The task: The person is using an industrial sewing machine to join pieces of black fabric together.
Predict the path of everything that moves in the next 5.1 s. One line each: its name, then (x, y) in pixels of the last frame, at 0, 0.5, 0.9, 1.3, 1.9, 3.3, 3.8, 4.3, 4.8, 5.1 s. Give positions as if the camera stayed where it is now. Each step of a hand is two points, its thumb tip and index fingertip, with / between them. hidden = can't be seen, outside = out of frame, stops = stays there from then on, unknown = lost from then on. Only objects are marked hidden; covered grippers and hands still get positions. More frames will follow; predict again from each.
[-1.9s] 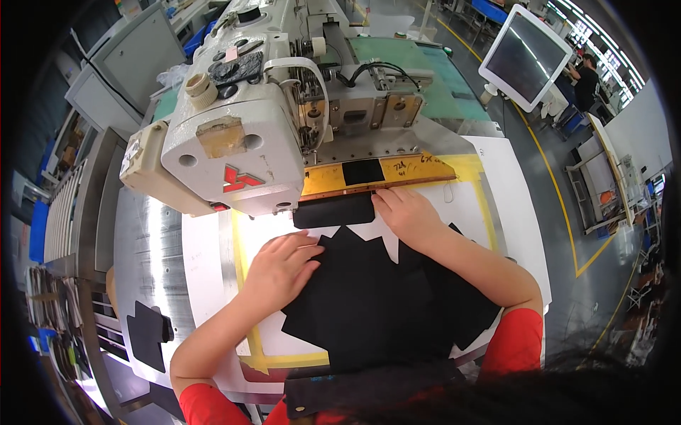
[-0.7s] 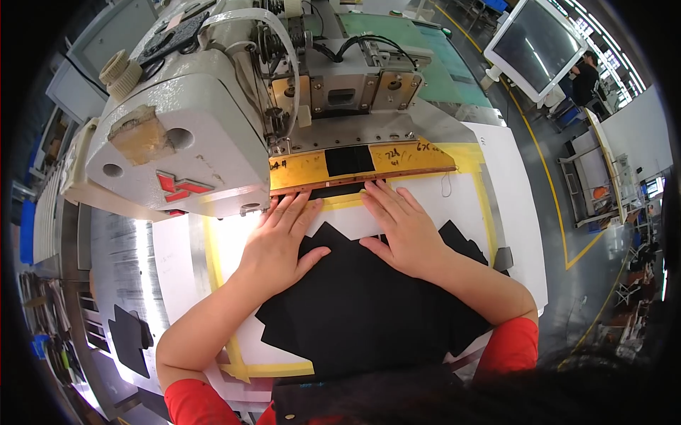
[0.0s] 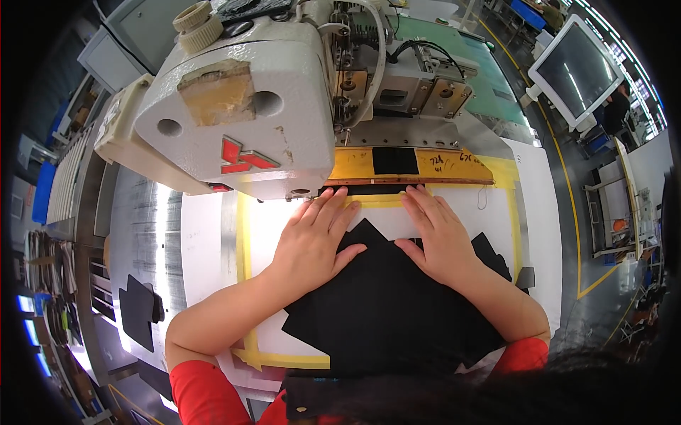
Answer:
large black fabric panel: (378, 303) (378, 303) (378, 303) (375, 300) (373, 273) (368, 256) stops
left hand: (359, 246)/(351, 203) (356, 244)/(347, 203) (355, 244)/(348, 205) (360, 274)/(353, 251) (352, 257)/(358, 248) (344, 249)/(336, 206) (345, 249)/(336, 204) (336, 248)/(334, 202) stops
right hand: (397, 242)/(408, 197) (399, 239)/(406, 195) (400, 240)/(406, 198) (400, 271)/(393, 241) (370, 226)/(377, 221) (364, 190)/(370, 180) (371, 241)/(366, 203) (370, 250)/(370, 206) (361, 245)/(363, 204) (363, 248)/(364, 205)

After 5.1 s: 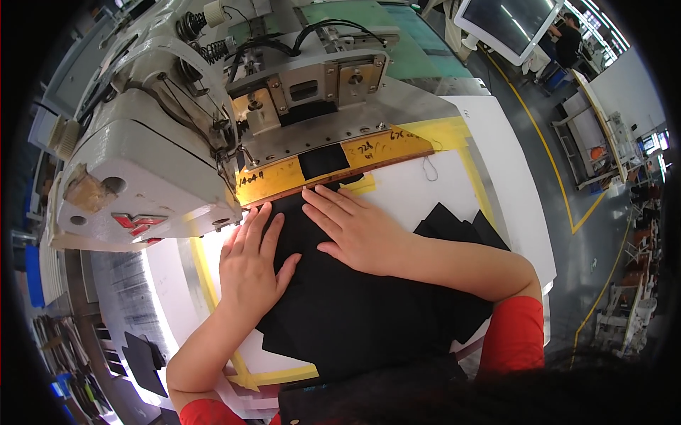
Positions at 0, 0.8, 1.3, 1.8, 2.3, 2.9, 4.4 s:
left hand: (293, 256)/(278, 216) (301, 256)/(282, 217) (300, 257)/(281, 216) (296, 259)/(277, 217) (291, 258)/(271, 219) (282, 257)/(267, 222) (351, 236)/(349, 214)
right hand: (320, 250)/(309, 207) (338, 239)/(330, 199) (344, 238)/(330, 200) (341, 240)/(325, 201) (337, 242)/(321, 203) (392, 226)/(365, 204) (372, 205)/(358, 198)

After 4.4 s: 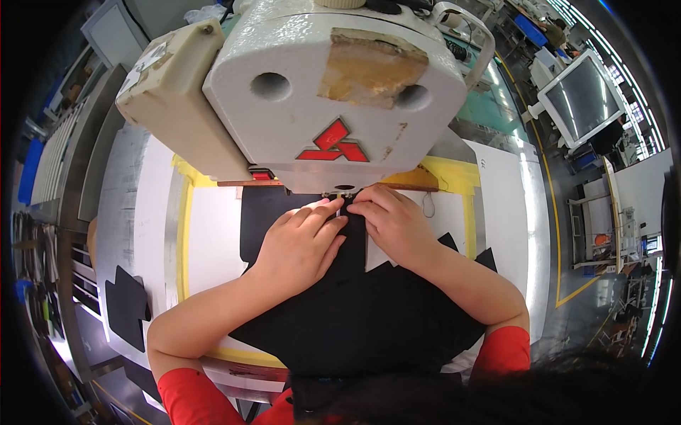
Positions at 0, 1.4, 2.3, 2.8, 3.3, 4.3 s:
large black fabric panel: (303, 255) (306, 255) (308, 255) (310, 254) (314, 256) (297, 240)
left hand: (337, 240)/(342, 219) (339, 242)/(343, 209) (336, 241)/(342, 209) (331, 240)/(340, 208) (328, 232)/(340, 209) (243, 248)/(252, 243)
right hand: (366, 219)/(355, 208) (373, 221)/(365, 207) (372, 221)/(362, 205) (367, 222)/(358, 207) (362, 265)/(354, 239) (334, 239)/(322, 220)

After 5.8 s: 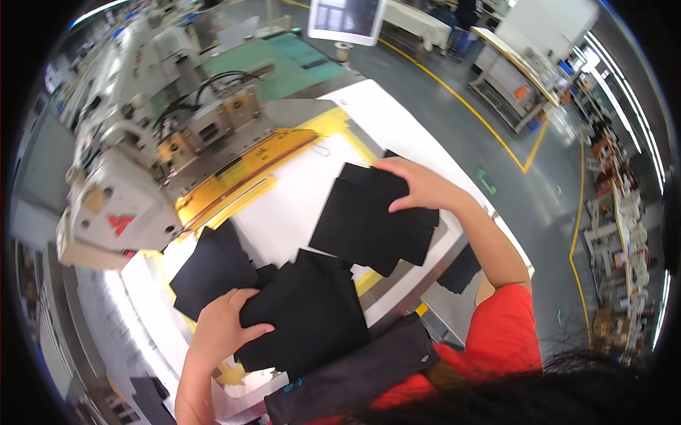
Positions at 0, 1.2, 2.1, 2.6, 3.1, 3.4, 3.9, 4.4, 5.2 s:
pile of sewn black fabric panels: (375, 215) (256, 285) (287, 301) (292, 310) stops
pair of rounded black fabric pieces: (149, 396) (154, 404) (139, 385) (178, 339) (176, 318) (164, 300) (169, 301) (218, 239) (238, 206)
left hand: (271, 329)/(253, 294) (164, 387)/(143, 380) (140, 387)/(135, 381) (221, 340)/(202, 328) (158, 300)/(158, 298) (149, 304)/(140, 294) (148, 309)/(139, 298) (182, 290)/(172, 273) (253, 239)/(231, 206)
right hand: (392, 206)/(377, 165) (254, 236)/(229, 243) (342, 311)/(317, 316) (239, 294)/(213, 295) (233, 321)/(198, 319) (208, 297)/(180, 294) (191, 278)/(179, 280) (262, 212)/(245, 207) (269, 231)/(256, 196)

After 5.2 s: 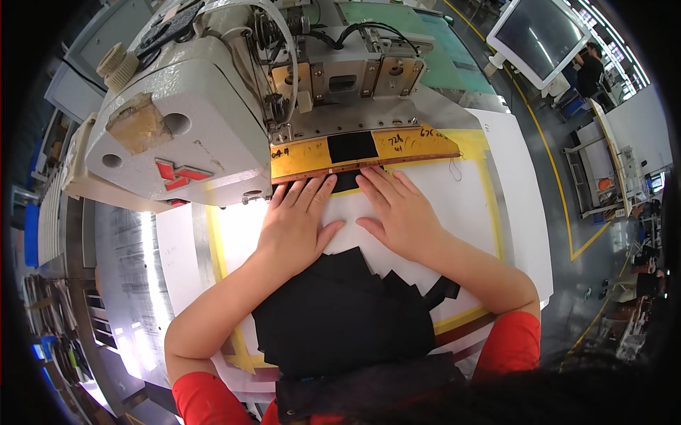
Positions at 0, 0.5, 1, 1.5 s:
left hand: (337, 225)/(329, 178) (326, 239)/(315, 188) (316, 238)/(314, 194) (315, 237)/(309, 196)

